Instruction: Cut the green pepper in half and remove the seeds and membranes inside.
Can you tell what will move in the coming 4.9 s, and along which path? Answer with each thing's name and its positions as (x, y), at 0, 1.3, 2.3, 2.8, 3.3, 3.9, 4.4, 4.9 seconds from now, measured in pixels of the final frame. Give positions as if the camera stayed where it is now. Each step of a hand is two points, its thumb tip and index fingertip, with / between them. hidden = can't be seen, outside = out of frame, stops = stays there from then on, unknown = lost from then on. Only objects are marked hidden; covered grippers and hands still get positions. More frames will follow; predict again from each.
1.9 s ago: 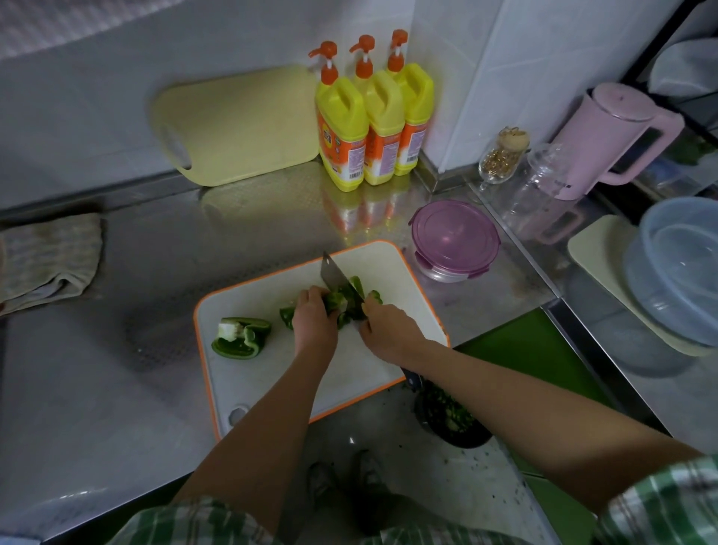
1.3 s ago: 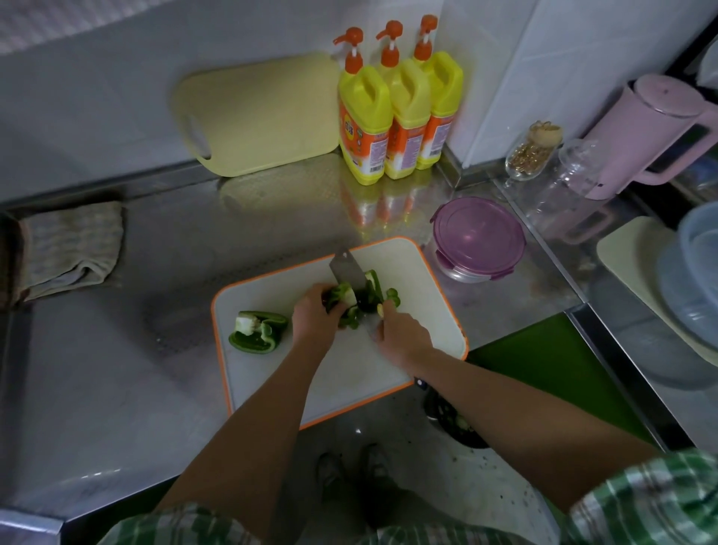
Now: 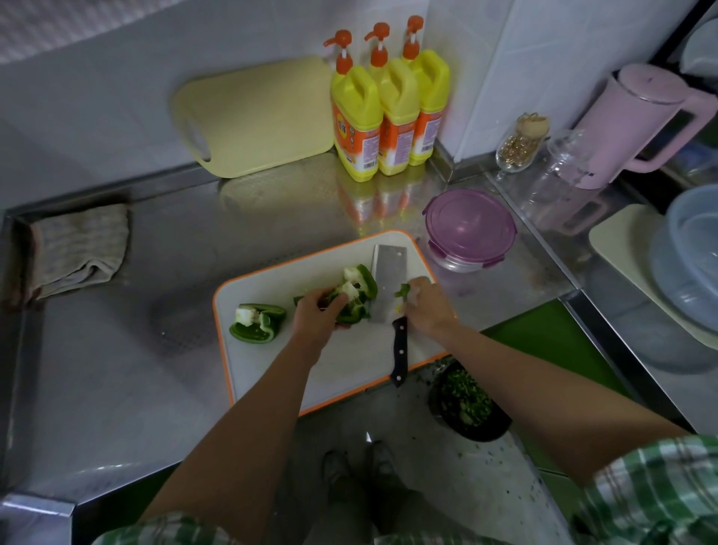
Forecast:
green pepper piece: (350, 299) (340, 286) (394, 304) (485, 351) (496, 372) (484, 380) (498, 389) (489, 387)
small green pepper scrap: (403, 291) (384, 305) stops
left hand: (343, 297)/(337, 291) (331, 283)/(324, 278) (394, 292)/(396, 293) (486, 340)/(481, 338) (489, 359)/(491, 364) (480, 374)/(483, 376) (495, 389)/(492, 385) (490, 387)/(489, 384)
right hand: (410, 302)/(413, 286) (390, 286)/(390, 289) (416, 296)/(423, 293) (509, 347)/(506, 348) (503, 374)/(509, 366) (486, 385)/(493, 383) (496, 400)/(503, 404) (513, 399)/(507, 396)

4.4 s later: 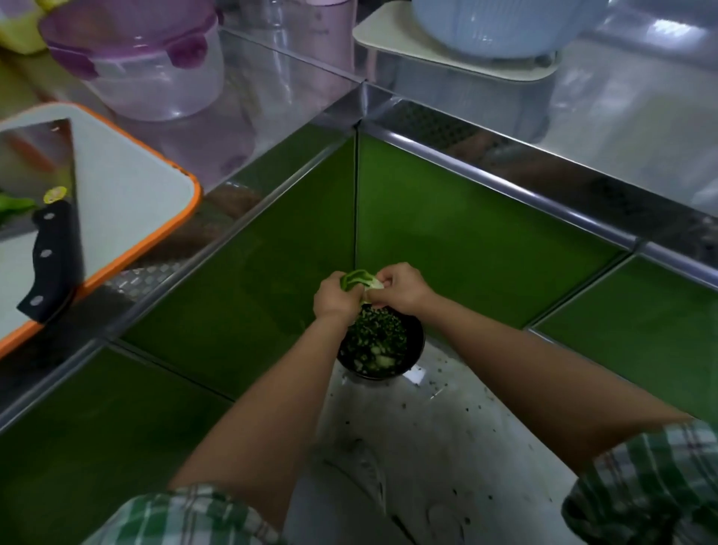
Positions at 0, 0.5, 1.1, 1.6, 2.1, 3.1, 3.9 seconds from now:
green pepper piece: (361, 283) (352, 288) (351, 286) (351, 286) (357, 281) (347, 275) (356, 272)
left hand: (359, 286)/(356, 284) (352, 287)/(351, 285) (343, 283)/(347, 283) (336, 276)/(345, 278) (347, 272)/(347, 274) (336, 279)/(336, 274) (354, 278)/(356, 273)
right hand: (366, 297)/(373, 295) (385, 284)/(378, 287) (374, 270)/(370, 277) (381, 263)/(377, 285) (356, 290)/(357, 280) (392, 277)/(380, 277) (355, 279)/(362, 284)

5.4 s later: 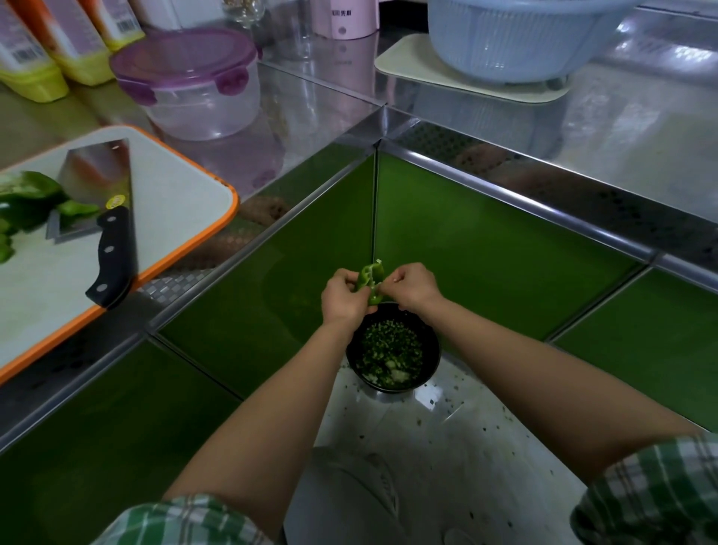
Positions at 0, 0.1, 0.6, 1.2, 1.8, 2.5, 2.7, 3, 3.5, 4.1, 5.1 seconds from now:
green pepper piece: (371, 280) (373, 281) (359, 278) (365, 276) (360, 280) (378, 275) (378, 271) (381, 271) (363, 267) (371, 277) (365, 286)
left hand: (366, 288)/(364, 279) (367, 289)/(366, 280) (352, 286)/(350, 277) (357, 286)/(358, 278) (349, 289)/(348, 276) (370, 288)/(372, 265) (366, 282)/(372, 266) (375, 280)/(385, 280) (356, 276)/(364, 276) (364, 279)/(370, 290) (356, 285)/(360, 296)
right hand: (378, 286)/(385, 288) (381, 287)/(388, 292) (392, 279)/(405, 290) (373, 298)/(378, 291) (391, 289)/(395, 284) (389, 275)/(389, 259) (391, 270)/(391, 258) (384, 267)/(393, 258) (401, 271)/(397, 283) (381, 267)/(378, 252) (416, 278)/(412, 285)

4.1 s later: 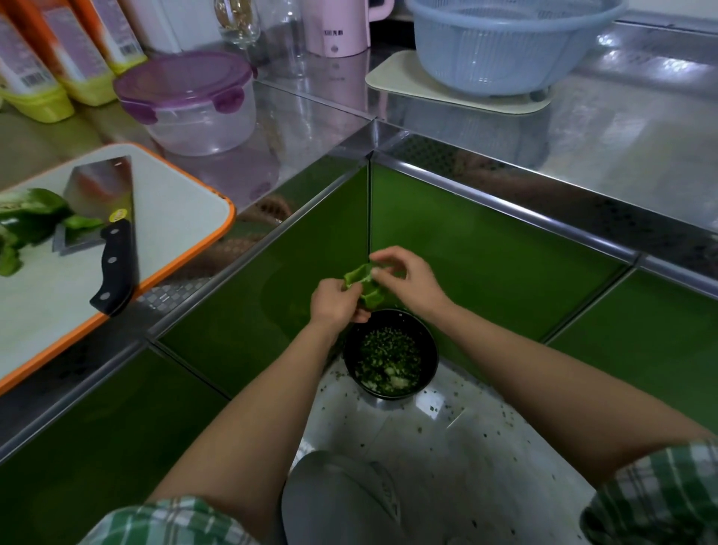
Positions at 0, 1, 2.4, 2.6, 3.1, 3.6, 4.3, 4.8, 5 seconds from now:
green pepper piece: (366, 283) (360, 292) (366, 282) (346, 281) (375, 289) (377, 297) (371, 297) (370, 290) (342, 294)
left hand: (358, 285)/(364, 296) (351, 291)/(355, 302) (359, 287)/(362, 292) (342, 285)/(340, 296) (368, 295)/(358, 303) (372, 298)/(360, 305) (363, 296)/(364, 301) (370, 289)/(358, 290) (323, 292)/(329, 302)
right hand: (375, 273)/(372, 259) (410, 284)/(405, 291) (388, 267)/(380, 266) (388, 261)/(373, 275) (398, 252)/(395, 265) (397, 253)/(390, 264) (399, 262)/(396, 259) (383, 280)/(382, 282) (380, 281)/(366, 281)

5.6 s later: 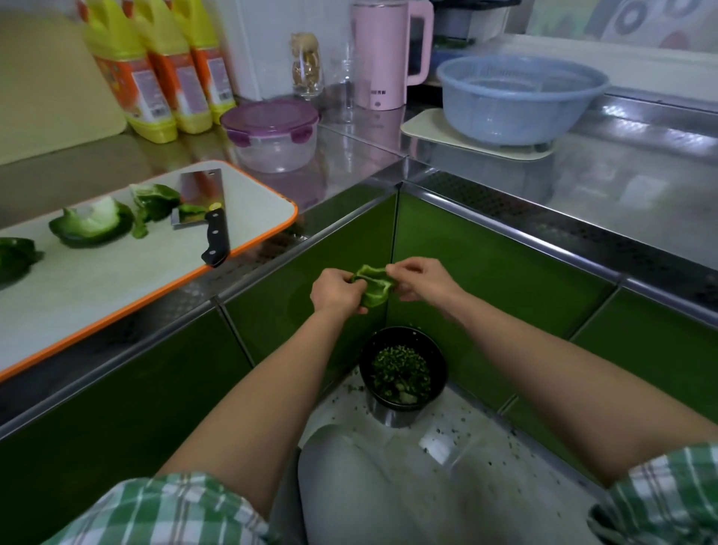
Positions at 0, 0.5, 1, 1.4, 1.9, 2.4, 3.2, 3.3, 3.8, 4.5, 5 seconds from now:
green pepper piece: (374, 285) (363, 286) (246, 255) (73, 275) (89, 281) (82, 278) stops
green pepper piece: (16, 258) (16, 258) (16, 258) (16, 258) (3, 257) (5, 251) (314, 209) (355, 226) (422, 290) (437, 282) (422, 288)
left hand: (361, 280)/(365, 285) (350, 284)/(351, 287) (184, 221)/(206, 265) outside outside outside (301, 221)/(283, 208) (344, 240)/(330, 230) (407, 290)/(402, 294) (406, 280)/(406, 281) (420, 283)/(418, 270)
right hand: (391, 273)/(390, 274) (402, 269)/(389, 271) (277, 256)/(268, 264) (107, 259)/(108, 272) (100, 240)/(109, 251) (92, 222)/(100, 226) (311, 198)/(323, 182) (350, 215)/(362, 203) (423, 286)/(432, 273) (441, 280)/(443, 268) (426, 288)/(419, 267)

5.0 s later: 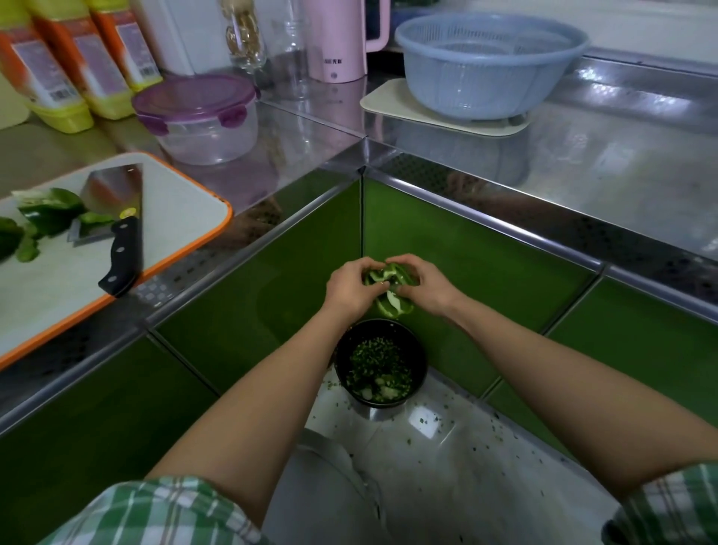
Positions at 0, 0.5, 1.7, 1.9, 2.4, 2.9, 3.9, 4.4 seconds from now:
green pepper piece: (392, 288) (385, 287) (358, 279) (367, 275) (365, 273) (367, 272) (354, 269) (363, 273)
left hand: (387, 284)/(385, 268) (369, 288)/(370, 273) (334, 274)/(336, 257) (351, 274)/(354, 260) (351, 270)/(352, 261) (356, 271)/(359, 265) (328, 269)/(328, 262) (349, 270)/(352, 263)
right hand: (395, 288)/(387, 265) (385, 274)/(381, 268) (387, 277)/(387, 278) (362, 280)/(372, 274) (361, 279)/(370, 278) (366, 276)/(373, 279) (403, 261)/(401, 258) (366, 279)/(367, 281)

